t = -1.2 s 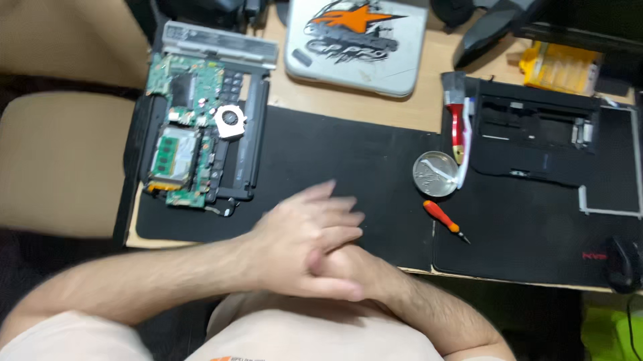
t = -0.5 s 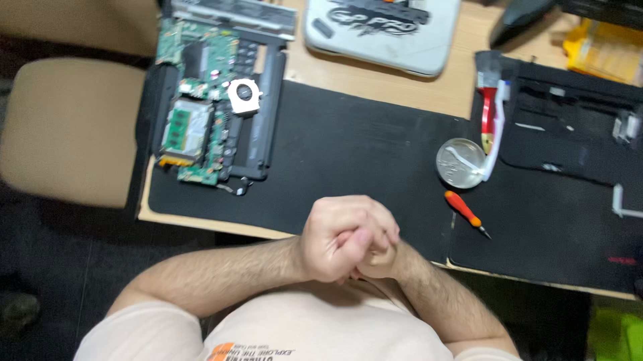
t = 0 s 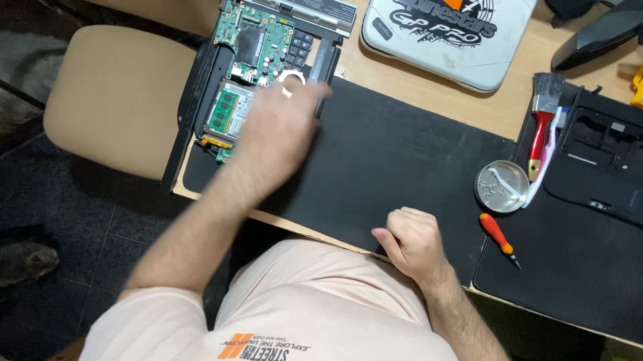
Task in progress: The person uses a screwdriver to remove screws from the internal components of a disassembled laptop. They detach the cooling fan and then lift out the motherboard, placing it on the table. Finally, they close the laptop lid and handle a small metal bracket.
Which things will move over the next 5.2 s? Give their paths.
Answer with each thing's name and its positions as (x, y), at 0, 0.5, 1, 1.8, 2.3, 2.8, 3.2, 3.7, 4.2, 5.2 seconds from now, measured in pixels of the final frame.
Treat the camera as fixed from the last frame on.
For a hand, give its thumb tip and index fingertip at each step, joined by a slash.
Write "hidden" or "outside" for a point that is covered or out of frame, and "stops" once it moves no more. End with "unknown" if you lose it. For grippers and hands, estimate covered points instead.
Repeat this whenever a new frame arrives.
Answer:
small silver and black cooling fan: (291, 80) (309, 100) (389, 228) (389, 225) (386, 212) (386, 204) stops
orange-handled screwdriver: (497, 237) (497, 237) (497, 237) (471, 232) (446, 174) (427, 174) (428, 173) (426, 173) (427, 174) (421, 174)
left hand: (310, 115)/(326, 87) (305, 118)/(320, 69) (378, 239)/(408, 216) (382, 241)/(390, 222) (391, 233)/(384, 204) (384, 221)/(386, 218) (377, 219)/(387, 218) (379, 213)/(391, 209) (383, 217)/(393, 211) (385, 216)/(392, 210)
right hand: (376, 226)/(394, 243) (366, 218)/(389, 234) (465, 227)/(462, 237) (457, 235)/(467, 224) (427, 180)/(440, 162) (413, 181)/(439, 154) (412, 181)/(436, 155) (412, 179)/(434, 156) (411, 179)/(437, 156) (406, 178)/(423, 162)

